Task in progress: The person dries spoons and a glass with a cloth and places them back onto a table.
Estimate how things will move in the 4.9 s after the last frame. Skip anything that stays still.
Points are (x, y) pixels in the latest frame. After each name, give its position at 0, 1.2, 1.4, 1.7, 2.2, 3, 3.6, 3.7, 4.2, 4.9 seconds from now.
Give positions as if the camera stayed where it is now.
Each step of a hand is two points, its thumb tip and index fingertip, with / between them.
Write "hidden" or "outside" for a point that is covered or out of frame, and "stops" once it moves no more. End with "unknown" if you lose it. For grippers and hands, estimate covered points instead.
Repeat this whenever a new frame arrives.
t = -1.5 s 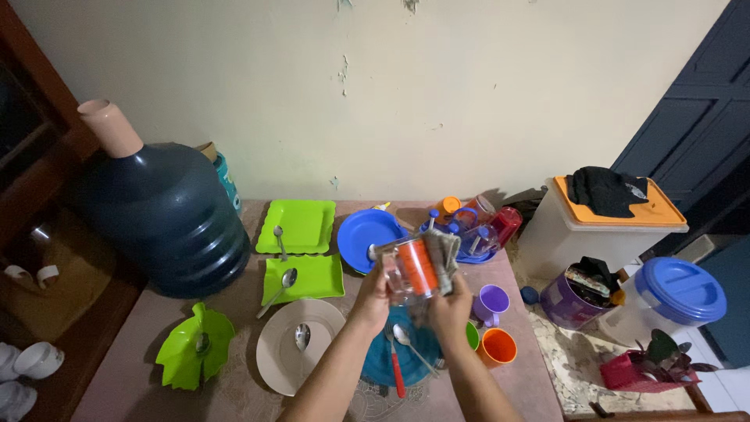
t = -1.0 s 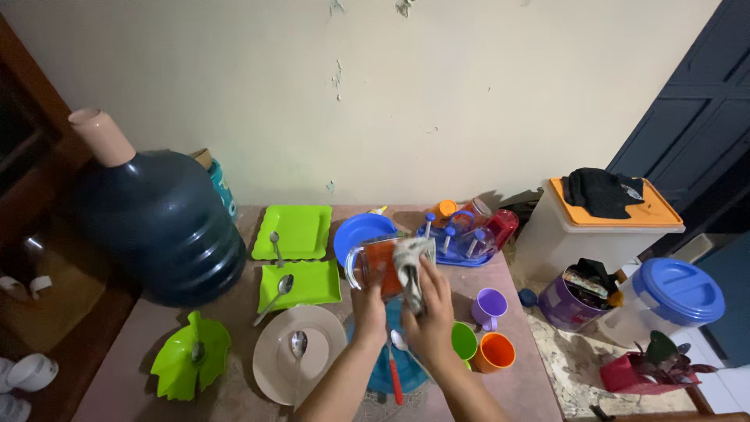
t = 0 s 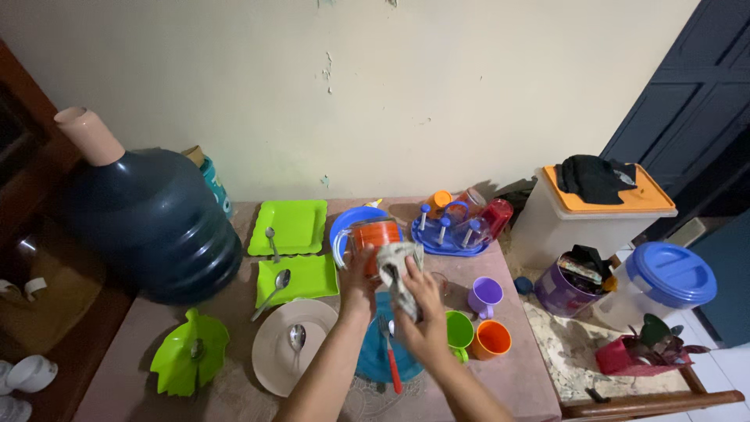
clear glass mug with orange label: (376, 246) (386, 259) (389, 258) (406, 256) (382, 251) (399, 277) (380, 256) (371, 253) (385, 259) (398, 272)
grey checked cloth: (400, 272) (416, 252) (424, 277) (448, 252) (391, 266) (439, 249) (420, 265) (417, 276) (426, 256) (407, 244)
left hand: (367, 249)/(364, 240) (383, 260)/(378, 249) (380, 255)/(377, 243) (387, 257)/(399, 243) (358, 244)/(383, 240) (368, 250)/(380, 254) (383, 254)/(376, 238) (379, 254)/(373, 237) (402, 267)/(388, 237) (418, 291)/(393, 246)
right hand: (398, 306)/(403, 276) (411, 279)/(423, 248) (402, 309)/(424, 277) (430, 279)/(438, 257) (399, 290)/(396, 267) (416, 283)/(430, 258) (414, 290)/(414, 271) (409, 301)/(410, 277) (419, 280)/(431, 246) (406, 265)/(405, 247)

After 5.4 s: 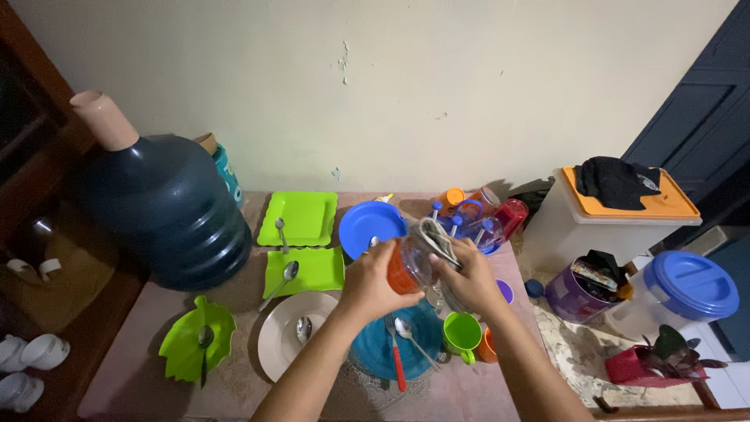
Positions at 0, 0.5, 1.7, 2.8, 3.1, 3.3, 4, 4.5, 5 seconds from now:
clear glass mug with orange label: (411, 265) (399, 258) (384, 258) (377, 246) (373, 241) (378, 237) (386, 252) (381, 249) (399, 257)
grey checked cloth: (437, 246) (432, 252) (408, 260) (433, 265) (429, 277) (429, 293) (421, 272) (429, 264) (432, 295)
left hand: (422, 294)/(400, 240) (416, 282)/(392, 230) (416, 284)/(395, 235) (367, 235)/(380, 233) (357, 231)/(378, 225) (370, 233)/(373, 225) (370, 245)/(386, 247) (368, 241)/(388, 242) (397, 255)/(394, 244)
right hand: (432, 261)/(433, 260) (434, 272)/(433, 255) (416, 298)/(409, 271) (428, 270)/(426, 259) (425, 284)/(426, 267) (439, 282)/(424, 286) (420, 301)/(415, 264) (429, 290)/(444, 245) (425, 285)/(422, 271)

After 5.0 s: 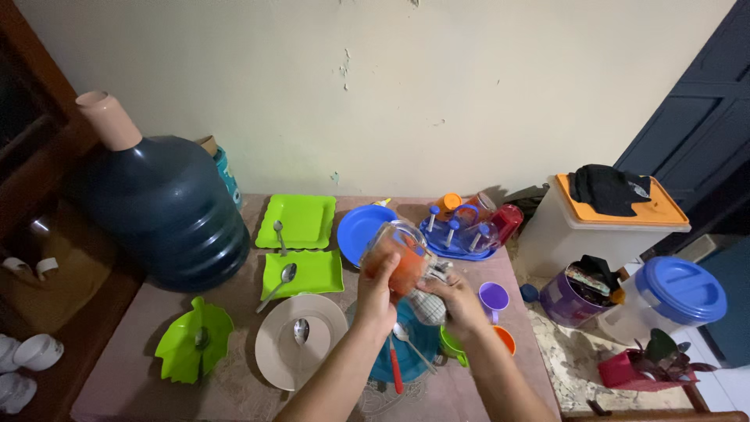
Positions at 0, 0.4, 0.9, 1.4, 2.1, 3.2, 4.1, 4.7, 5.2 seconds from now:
grey checked cloth: (429, 295) (421, 294) (416, 299) (421, 282) (414, 293) (418, 301) (416, 301) (416, 300) (423, 290)
left hand: (394, 256)/(392, 245) (391, 252)/(390, 247) (389, 254)/(388, 249) (373, 246)/(371, 227) (380, 242)/(387, 235) (371, 242)/(379, 238) (379, 257)/(382, 249) (389, 260)/(380, 244) (394, 256)/(383, 238)
right hand: (422, 286)/(418, 273) (411, 301)/(415, 278) (411, 300)/(412, 281) (418, 283)/(420, 264) (418, 302)/(407, 283) (411, 310)/(407, 295) (406, 304)/(404, 288) (407, 304)/(405, 288) (406, 299)/(403, 280)

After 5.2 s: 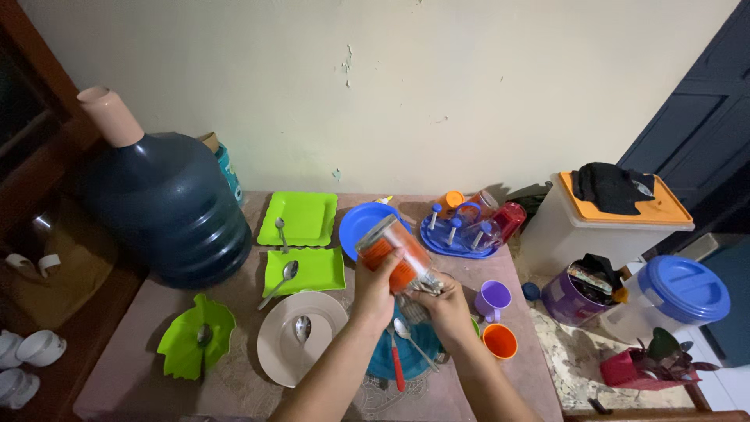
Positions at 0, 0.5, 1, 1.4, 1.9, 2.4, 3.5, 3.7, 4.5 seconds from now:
clear glass mug with orange label: (394, 256) (393, 254) (389, 253) (393, 254) (394, 259) (393, 257) (379, 251) (379, 250) (389, 250)
grey checked cloth: (427, 287) (423, 285) (411, 292) (419, 299) (425, 288) (414, 290) (425, 276) (418, 282) (428, 280)
left hand: (398, 253)/(387, 235) (397, 251)/(384, 236) (387, 244)/(384, 240) (390, 249)/(384, 236) (395, 251)/(388, 241) (390, 250)/(383, 243) (372, 243)/(373, 237) (374, 243)/(373, 236) (384, 246)/(385, 240)
right hand: (409, 295)/(407, 277) (411, 294)/(409, 268) (421, 300)/(411, 278) (410, 293)/(409, 282) (408, 296)/(407, 278) (415, 298)/(406, 280) (429, 306)/(431, 279) (422, 305)/(419, 275) (425, 290)/(426, 275)

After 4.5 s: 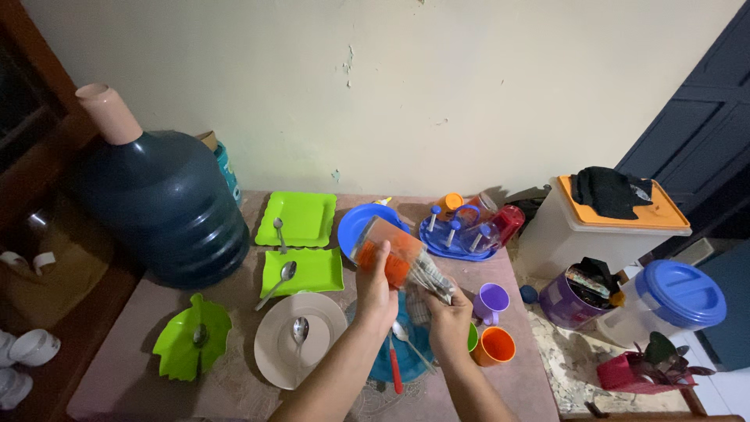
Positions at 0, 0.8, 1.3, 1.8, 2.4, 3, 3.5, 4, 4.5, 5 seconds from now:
clear glass mug with orange label: (387, 252) (406, 261) (403, 263) (364, 243) (396, 271) (398, 275) (405, 278) (399, 270) (391, 270) (398, 280)
grey checked cloth: (427, 281) (431, 295) (427, 298) (459, 288) (422, 238) (431, 249) (423, 251) (431, 258) (416, 277) (408, 265)
left hand: (382, 248)/(383, 242) (402, 253)/(397, 246) (397, 255)/(395, 249) (359, 235)/(358, 228) (397, 262)/(388, 249) (409, 275)/(394, 248) (421, 302)/(397, 253) (417, 295)/(390, 246) (415, 293)/(384, 246) (421, 306)/(399, 255)
right hand: (423, 292)/(424, 277) (421, 300)/(428, 278) (418, 307)/(424, 282) (467, 304)/(468, 288) (436, 277)/(441, 241) (440, 282)/(446, 259) (446, 284)/(434, 252) (458, 295)/(443, 262) (449, 311)/(432, 282) (438, 302)/(422, 273)

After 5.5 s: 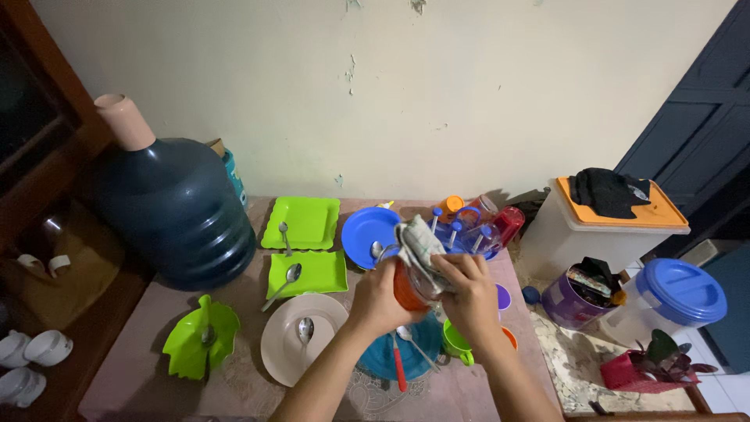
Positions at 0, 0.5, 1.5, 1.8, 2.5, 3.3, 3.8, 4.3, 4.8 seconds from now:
clear glass mug with orange label: (414, 282) (401, 277) (380, 270) (390, 277) (390, 278) (374, 266) (384, 274) (396, 282) (395, 274)
grey checked cloth: (422, 251) (426, 260) (421, 281) (423, 261) (420, 259) (427, 303) (428, 276) (436, 270) (435, 278)
left hand: (429, 308)/(409, 257) (414, 300)/(388, 248) (384, 257)/(382, 248) (396, 265)/(390, 253) (397, 261)/(397, 260) (350, 250)/(381, 243) (363, 260)/(384, 255) (383, 264)/(402, 262) (388, 258)/(389, 249)
right hand: (448, 292)/(433, 258) (451, 295)/(437, 264) (429, 285)/(430, 247) (417, 271)/(441, 231) (424, 271)/(421, 245) (421, 295)/(417, 291) (425, 267)/(419, 262) (435, 262)/(433, 258) (419, 300)/(432, 262)

